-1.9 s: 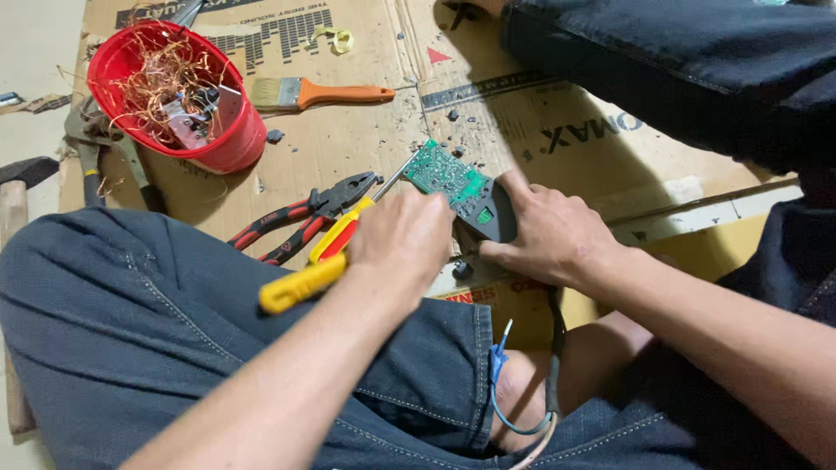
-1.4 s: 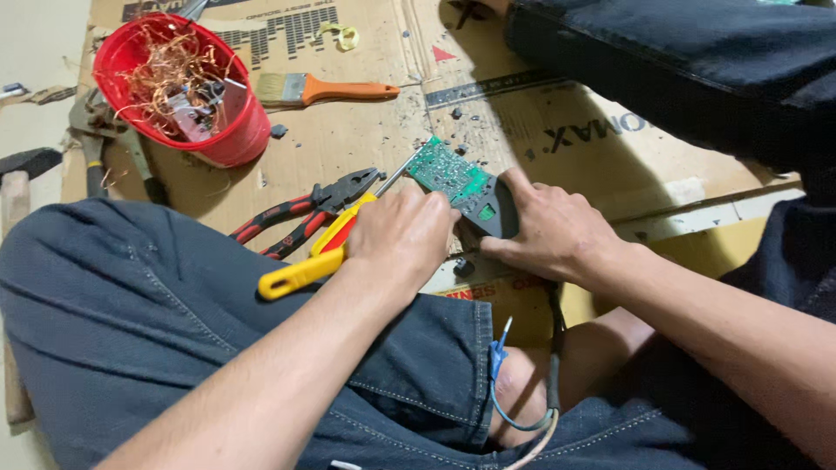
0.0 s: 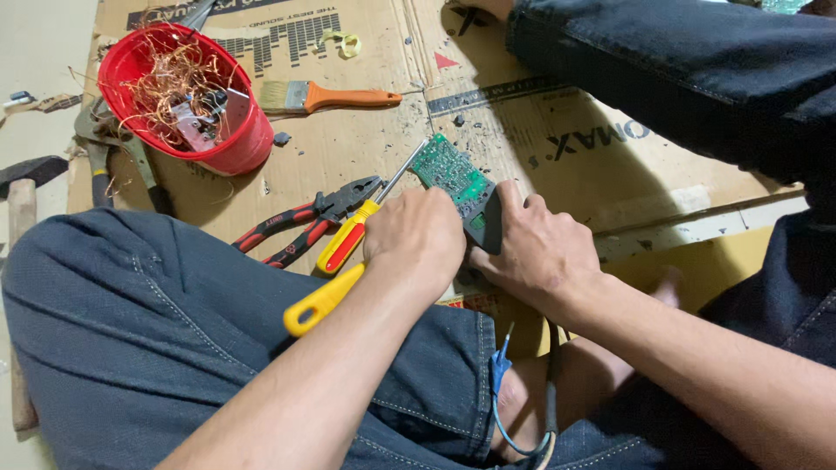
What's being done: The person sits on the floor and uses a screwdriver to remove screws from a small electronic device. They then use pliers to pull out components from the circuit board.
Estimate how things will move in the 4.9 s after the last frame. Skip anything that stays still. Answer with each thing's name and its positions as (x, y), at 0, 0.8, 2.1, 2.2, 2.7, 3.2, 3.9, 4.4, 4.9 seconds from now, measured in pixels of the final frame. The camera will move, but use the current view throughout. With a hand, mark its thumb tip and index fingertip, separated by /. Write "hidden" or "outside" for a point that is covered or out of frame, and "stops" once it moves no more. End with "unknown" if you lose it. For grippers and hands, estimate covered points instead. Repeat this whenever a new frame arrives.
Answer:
yellow-handled utility knife: (332, 295) (330, 310) (304, 273) (309, 270) (307, 296) (316, 286) (344, 295) (329, 291) (330, 299)
left hand: (433, 216)/(433, 229) (437, 222)/(435, 240) (438, 186)/(420, 207) (441, 191)/(424, 208) (440, 222)/(419, 239) (434, 217)/(427, 226) (434, 212)/(432, 225) (436, 214)/(434, 224) (427, 214)/(425, 224)
right hand: (476, 254)/(507, 208) (476, 251)/(506, 206) (477, 224)/(520, 195) (473, 231)/(520, 198) (462, 242)/(512, 202) (468, 252)/(509, 213) stops

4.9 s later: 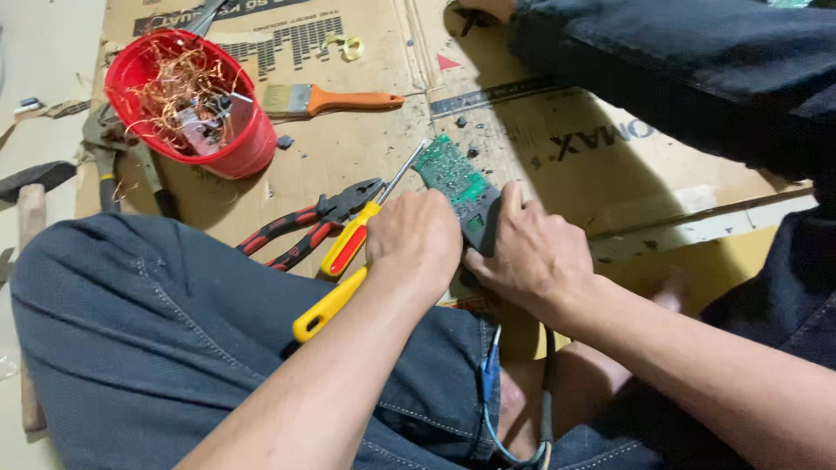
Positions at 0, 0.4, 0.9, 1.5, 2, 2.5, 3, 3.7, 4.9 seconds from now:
yellow-handled utility knife: (334, 300) (325, 303) (316, 287) (320, 307) (306, 262) (305, 255) (310, 269) (309, 293) (327, 296)
left hand: (430, 215)/(429, 225) (442, 219)/(432, 234) (426, 221)/(424, 229) (447, 227)/(430, 242) (430, 214)/(431, 216) (431, 205)/(431, 214) (429, 219)/(428, 223) (441, 220)/(423, 238) (448, 221)/(438, 231)
right hand: (470, 257)/(510, 216) (471, 249)/(515, 215) (467, 249)/(515, 217) (462, 244)/(513, 215) (462, 249)/(514, 211) (460, 244)/(514, 207) (468, 241)/(515, 204) (463, 238)/(515, 211) (460, 242)/(514, 209)

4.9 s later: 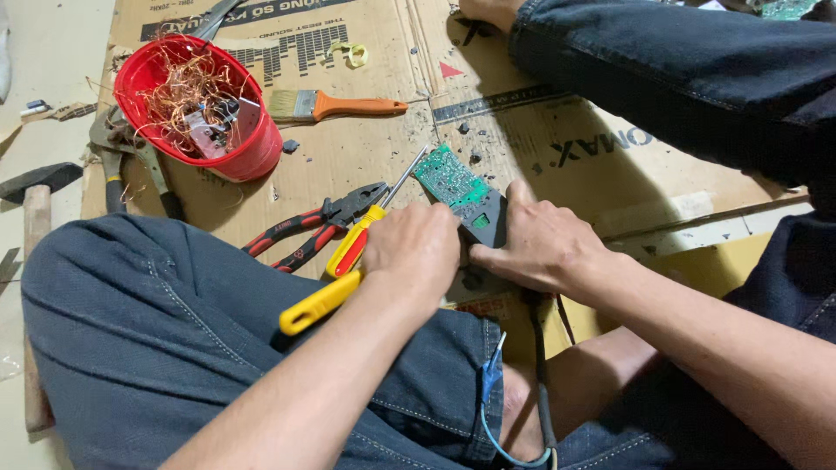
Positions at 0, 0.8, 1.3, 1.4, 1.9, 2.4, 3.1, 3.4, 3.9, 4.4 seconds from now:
yellow-handled utility knife: (329, 298) (310, 284) (324, 289) (329, 296) (318, 286) (309, 249) (301, 238) (282, 220) (304, 185) (309, 149)
left hand: (449, 224)/(439, 234) (437, 224)/(429, 232) (435, 237)/(435, 239) (446, 221)/(433, 228) (448, 217)/(433, 228) (428, 221)/(430, 223) (441, 211)/(434, 222) (419, 206)/(417, 211) (419, 198)/(425, 202) (442, 194)/(427, 192)
right hand: (461, 245)/(514, 213) (464, 246)/(513, 217) (467, 249)/(515, 216) (465, 252)/(512, 218) (466, 252)/(513, 218) (464, 250)/(512, 219) (483, 258)/(503, 205) (500, 227)/(488, 164) (476, 229)/(475, 167) (472, 232)/(474, 169)

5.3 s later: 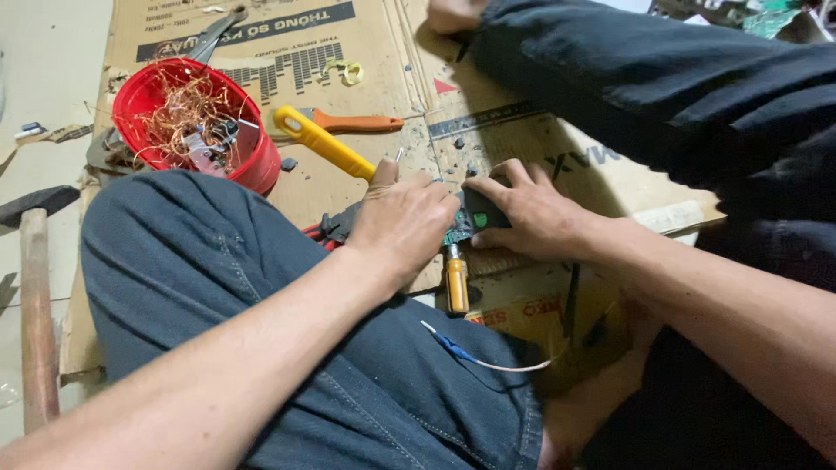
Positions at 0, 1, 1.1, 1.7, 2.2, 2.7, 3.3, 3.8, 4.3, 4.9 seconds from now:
yellow-handled utility knife: (333, 149) (308, 234) (308, 225) (307, 207) (298, 225) (306, 225) (300, 220) (297, 217) (300, 210) (292, 194)
green circuit board in black casing with cable: (465, 214) (456, 205) (453, 203) (458, 201) (456, 200) (456, 199) (456, 200) (454, 197) (454, 200) (454, 205)
left hand: (442, 207)/(444, 215) (429, 222)/(431, 231) (438, 235)/(431, 234) (435, 211)/(430, 214) (433, 203)/(422, 207) (428, 204)/(427, 210) (435, 208)/(424, 213) (433, 205)/(422, 210) (434, 211)/(426, 211) (432, 214)/(421, 218)
right hand: (469, 246)/(470, 188) (464, 239)/(482, 189) (462, 233)/(485, 189) (461, 238)/(488, 194) (457, 234)/(490, 195) (457, 237)/(491, 196) stops

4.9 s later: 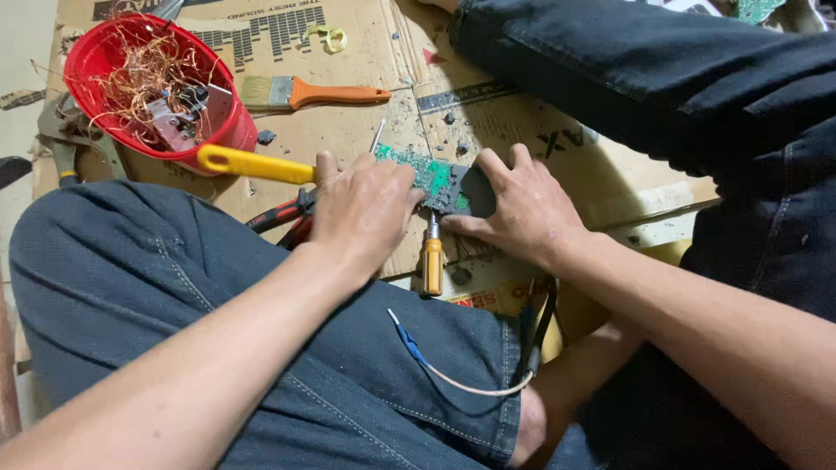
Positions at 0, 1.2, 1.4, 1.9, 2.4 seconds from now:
yellow-handled utility knife: (268, 167) (265, 186) (266, 172) (277, 212) (279, 209)
green circuit board in black casing with cable: (443, 183) (439, 174) (441, 171) (445, 169) (450, 166)
left hand: (420, 191)/(408, 196) (404, 187)/(401, 195) (400, 180)/(402, 191) (416, 190)/(406, 201) (415, 180)/(408, 194)
right hand: (446, 220)/(482, 176) (440, 212)/(486, 179) (459, 206)/(495, 182) (450, 204)/(488, 192) (448, 195)/(492, 199)

